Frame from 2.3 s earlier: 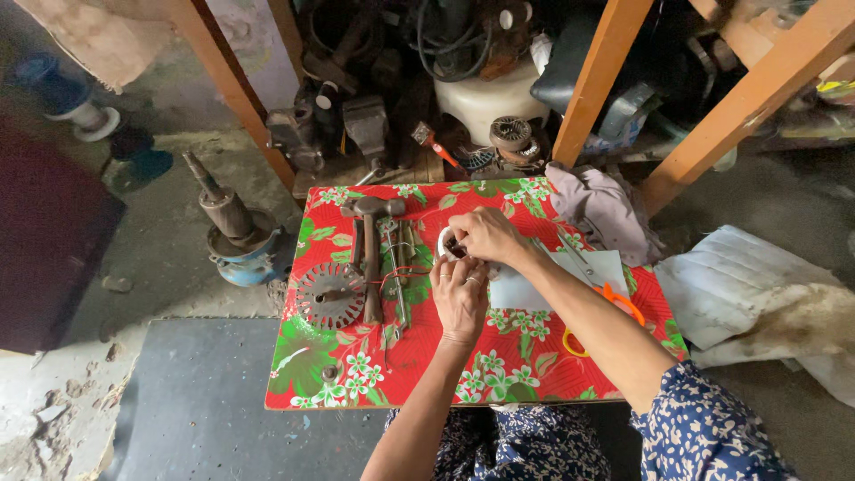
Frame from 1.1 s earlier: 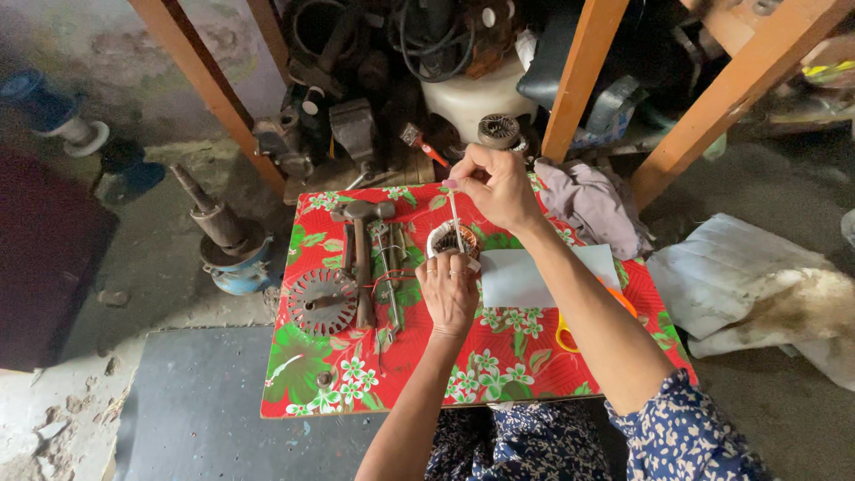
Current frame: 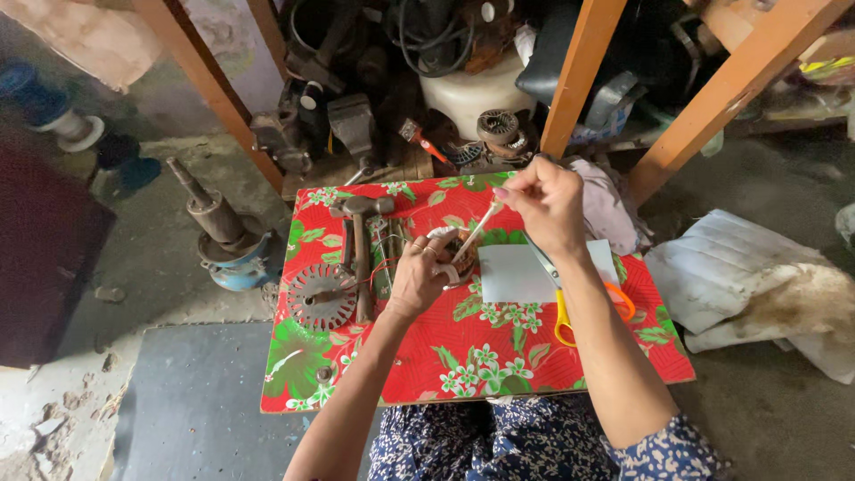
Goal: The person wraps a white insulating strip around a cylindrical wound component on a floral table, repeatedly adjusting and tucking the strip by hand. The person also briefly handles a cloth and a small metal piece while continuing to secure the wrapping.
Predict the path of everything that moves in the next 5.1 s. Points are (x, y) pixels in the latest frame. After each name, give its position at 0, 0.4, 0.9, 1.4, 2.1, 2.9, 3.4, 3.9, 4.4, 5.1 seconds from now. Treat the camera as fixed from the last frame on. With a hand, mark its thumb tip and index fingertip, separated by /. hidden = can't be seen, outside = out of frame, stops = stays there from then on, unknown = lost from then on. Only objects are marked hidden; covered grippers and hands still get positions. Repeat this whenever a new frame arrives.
white insulating strip: (477, 230) (455, 206) (461, 229) (452, 265) (449, 265) (450, 270) (448, 254) (449, 267) (455, 243) (451, 237)
left hand: (446, 274)/(453, 231) (446, 276)/(454, 244) (445, 277)/(455, 234) (447, 275)/(453, 224) (446, 276)/(453, 223) (449, 241)/(443, 212) (438, 241)/(451, 232) (452, 239)/(451, 239) (460, 237)/(455, 223) (451, 235)/(442, 225)
right hand: (500, 191)/(515, 195) (453, 155)/(462, 158) (479, 184)/(487, 176) (459, 279)/(464, 273) (468, 273)/(465, 276) (458, 274)/(467, 282) (455, 275)/(463, 281) (454, 273)/(463, 279) (457, 274)/(464, 276) (458, 257)/(458, 240)

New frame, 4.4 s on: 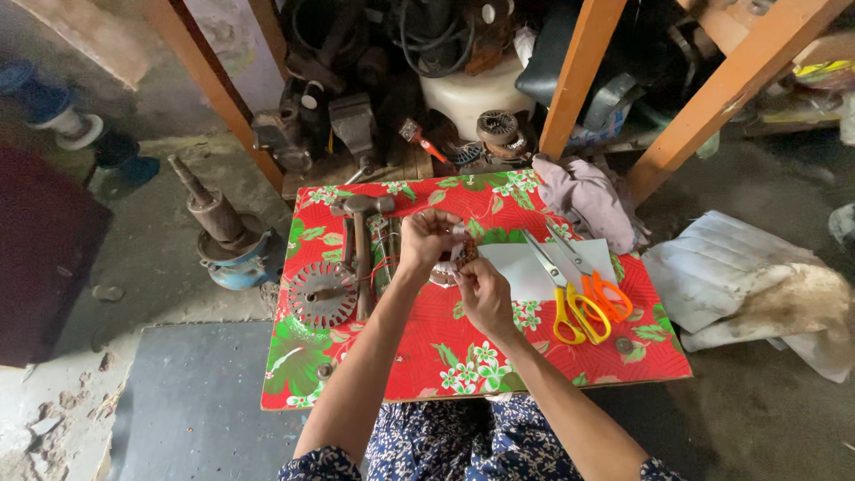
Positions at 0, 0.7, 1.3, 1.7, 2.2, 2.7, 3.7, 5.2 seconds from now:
white insulating strip: (457, 243) (453, 236) (446, 227) (441, 228) (440, 227) (442, 225) (451, 228) (443, 230)
left hand: (461, 237)/(457, 223) (453, 235)/(445, 224) (436, 246)/(417, 224) (461, 274)/(454, 256) (465, 278)/(453, 261) (462, 274)/(450, 266) (462, 274)/(454, 264) (462, 270)/(458, 267)
right hand: (458, 274)/(466, 275) (460, 256)/(460, 239) (444, 238)/(443, 235) (438, 232)/(449, 235) (436, 227)/(451, 230) (436, 222)/(449, 225) (444, 221)/(458, 230) (436, 217)/(449, 226)

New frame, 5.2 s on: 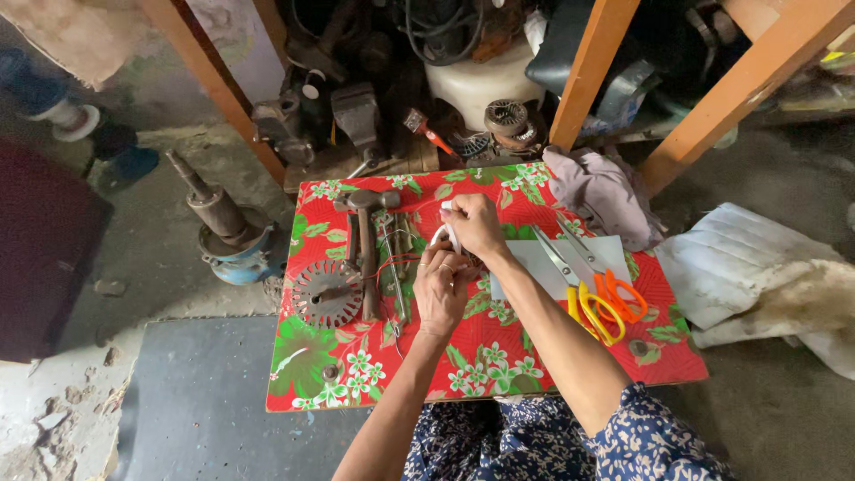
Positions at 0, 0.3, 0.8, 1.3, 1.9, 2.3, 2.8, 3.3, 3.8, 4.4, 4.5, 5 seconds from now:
white insulating strip: (449, 224) (449, 223) (453, 227) (465, 219) (478, 228) (483, 271) (483, 268) (473, 257) stops
left hand: (470, 267)/(466, 264) (467, 267)/(465, 262) (463, 256)/(443, 242) (469, 242)/(458, 239) (456, 240)/(447, 238) (450, 240)/(445, 237) stops
right hand: (441, 210)/(456, 220) (442, 208)/(455, 216) (445, 219)/(455, 229) (463, 219)/(461, 218) (500, 215)/(502, 223) (528, 303)/(521, 312) (516, 305)/(511, 276) (499, 276)/(498, 270) (490, 271)/(493, 267) (483, 277)/(489, 272) stops

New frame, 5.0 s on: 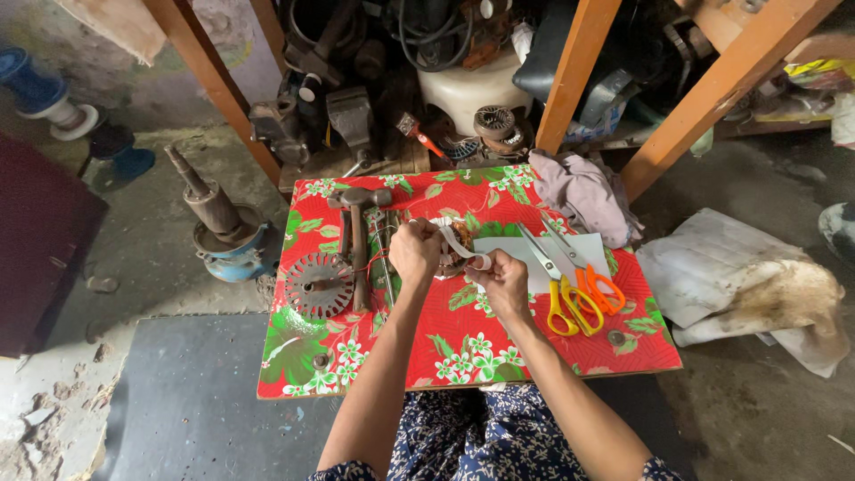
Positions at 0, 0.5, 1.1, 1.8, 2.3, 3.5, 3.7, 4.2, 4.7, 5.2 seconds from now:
white insulating strip: (461, 250) (461, 250) (460, 251) (459, 253) (466, 256) (455, 266) (456, 267) (457, 267) (458, 261) (456, 256)
left hand: (435, 233)/(434, 229) (437, 236)/(434, 231) (441, 233)/(436, 230) (441, 245)/(438, 239) (448, 246)/(446, 241) (444, 252)/(446, 247) (445, 252)/(446, 249) (445, 248)/(446, 245) stops
right hand: (469, 272)/(476, 268) (467, 271)/(475, 268) (465, 268)/(468, 266) (468, 272)/(462, 267) (468, 270)/(475, 262) (464, 249)/(446, 254) (463, 251)/(448, 254) (460, 245)/(448, 243) (453, 279)/(466, 263) (466, 268)/(467, 269)

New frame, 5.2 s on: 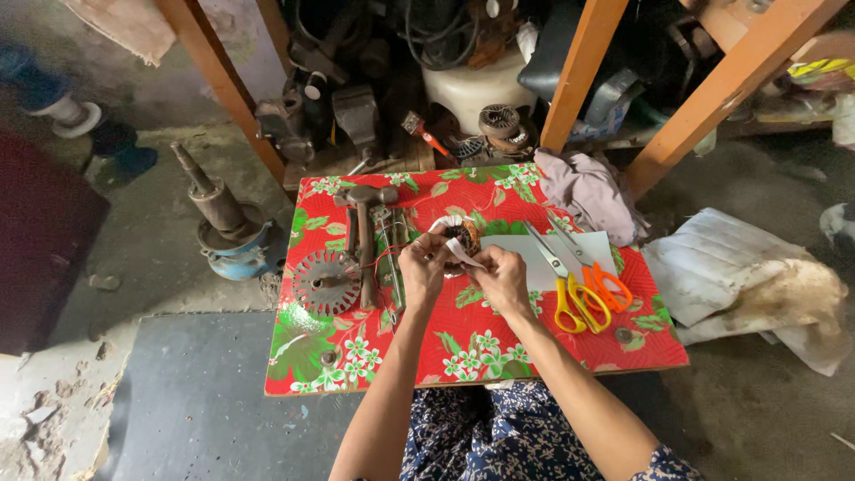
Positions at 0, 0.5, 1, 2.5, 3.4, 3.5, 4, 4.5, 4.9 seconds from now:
white insulating strip: (462, 254) (464, 253) (457, 247) (459, 249) (468, 262) (466, 261) (462, 236) (458, 233) (454, 228)
left hand: (450, 241)/(452, 237) (450, 244)/(447, 228) (451, 245)/(448, 231) (453, 246)/(450, 236) (459, 248)/(459, 246) (458, 248)/(457, 244) (459, 257)/(458, 246) (468, 254)/(460, 247) (467, 259)/(461, 250)
right hand: (472, 266)/(473, 266) (466, 265)/(475, 262) (468, 259)/(459, 236) (466, 262)/(464, 253) (460, 244)/(456, 232) (460, 238)/(456, 232) (459, 208)/(464, 201) (454, 209)/(459, 204) (450, 193)/(452, 190)

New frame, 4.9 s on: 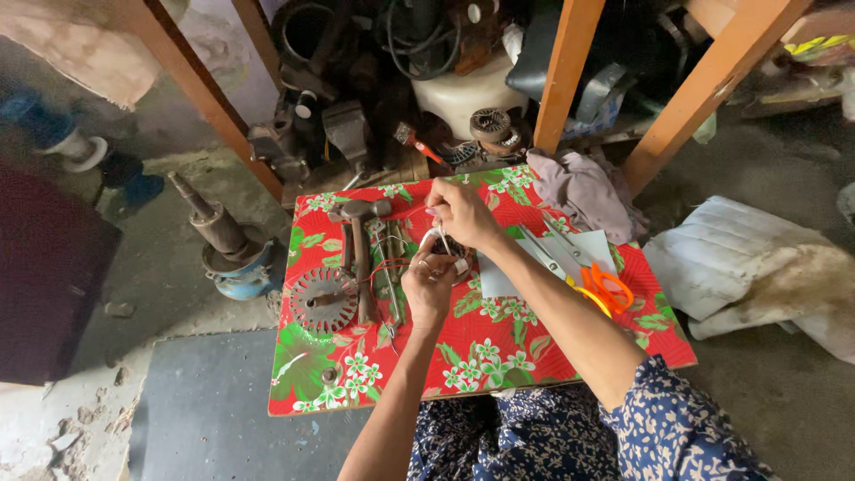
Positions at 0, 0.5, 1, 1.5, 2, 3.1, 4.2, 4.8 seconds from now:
white insulating strip: (444, 239) (448, 240) (446, 240) (440, 246) (442, 248) (439, 236) (448, 226) (462, 232)
right hand: (437, 205)/(439, 201) (435, 205)/(441, 203) (445, 214)/(449, 214) (440, 243)/(440, 230) (443, 250)/(438, 233) (434, 215)/(431, 212) (438, 200)/(443, 194) (458, 191)/(463, 189)

